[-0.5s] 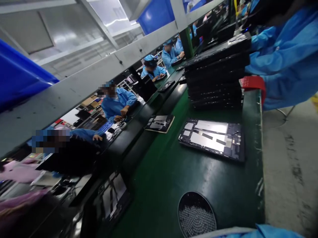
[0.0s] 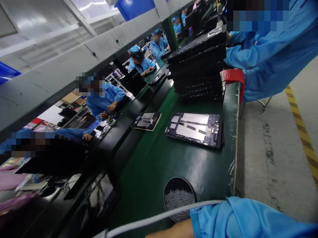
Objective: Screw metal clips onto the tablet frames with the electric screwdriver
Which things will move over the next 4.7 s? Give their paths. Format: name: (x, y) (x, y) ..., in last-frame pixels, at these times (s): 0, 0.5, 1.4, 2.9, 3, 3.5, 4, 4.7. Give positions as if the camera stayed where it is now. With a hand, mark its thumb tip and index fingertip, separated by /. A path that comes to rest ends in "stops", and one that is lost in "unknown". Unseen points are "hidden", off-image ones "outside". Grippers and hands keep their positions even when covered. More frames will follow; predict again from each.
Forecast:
white electric screwdriver: hidden (158, 175) (178, 175) (152, 212) (144, 226) outside outside outside

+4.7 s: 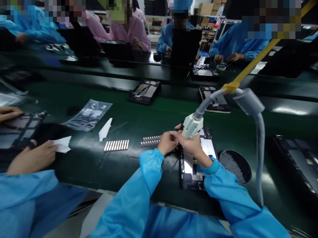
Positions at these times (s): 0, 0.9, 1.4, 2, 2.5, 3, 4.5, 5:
white electric screwdriver: (192, 126) (294, 165) (273, 159) (269, 160) (245, 128) (216, 122) (280, 164) (220, 150)
black tablet frame: (198, 160) (198, 160) (198, 160) (198, 160) (198, 160) (198, 160) (220, 126) (212, 98)
strip of metal clips: (151, 141) hidden hidden (165, 144) (157, 144) stops
right hand: (172, 131)/(174, 128) (256, 158)/(257, 156) (244, 156)/(244, 150) (242, 157)/(241, 150) (210, 133)/(211, 125) (193, 129)/(195, 122) (239, 163)/(235, 147) (212, 159)/(222, 160)

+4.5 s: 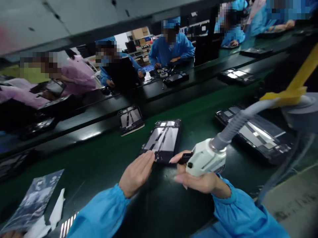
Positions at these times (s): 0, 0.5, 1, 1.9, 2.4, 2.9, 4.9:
white electric screwdriver: (206, 158) (171, 165) (199, 159) (155, 163) (154, 160) (218, 130) (228, 138)
black tablet frame: (162, 140) (116, 123) stops
tablet frame with cream edge: (131, 120) (131, 120) (131, 120) hidden hidden (169, 176) (177, 175)
left hand: (150, 167)/(158, 158) (166, 129)/(165, 121) (155, 203)/(148, 184) unknown
right hand: (175, 179)/(169, 162) (164, 181)/(173, 176) (173, 180)/(167, 166) (156, 180)/(155, 171) (152, 188)/(157, 171) (195, 144)/(198, 137) (206, 146)/(209, 141)

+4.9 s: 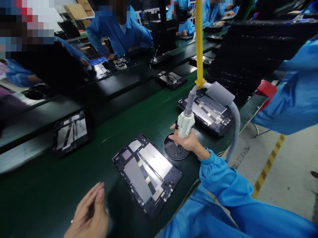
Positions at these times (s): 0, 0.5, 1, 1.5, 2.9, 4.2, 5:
white electric screwdriver: (186, 124) (187, 124) (196, 120) (129, 148) (110, 161) (107, 166) (191, 118)
left hand: (104, 190)/(97, 186) (108, 195)/(99, 195) (116, 186)/(115, 188) (127, 174)/(125, 176) (126, 180)/(128, 179) unknown
right hand: (169, 136)/(171, 131) (169, 136)/(172, 131) (166, 136)/(169, 125) (94, 187)/(102, 162) (91, 192)/(95, 179) (85, 193)/(95, 174) (169, 134)/(176, 129)

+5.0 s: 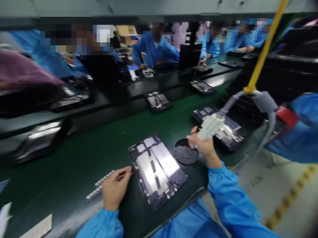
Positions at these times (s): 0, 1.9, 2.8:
white electric screwdriver: (210, 126) (201, 133) (140, 133)
right hand: (188, 136)/(194, 133) (184, 140)/(187, 135) (124, 153)/(127, 143)

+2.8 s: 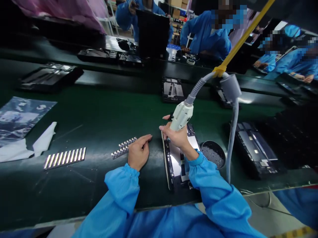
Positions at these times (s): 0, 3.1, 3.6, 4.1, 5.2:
white electric screwdriver: (181, 116) hidden (184, 132) (236, 124) (239, 126)
black tablet frame: (172, 89) hidden hidden (169, 146) (160, 143)
round black screw dish: (213, 155) (213, 155) (213, 155) (213, 155) (215, 135)

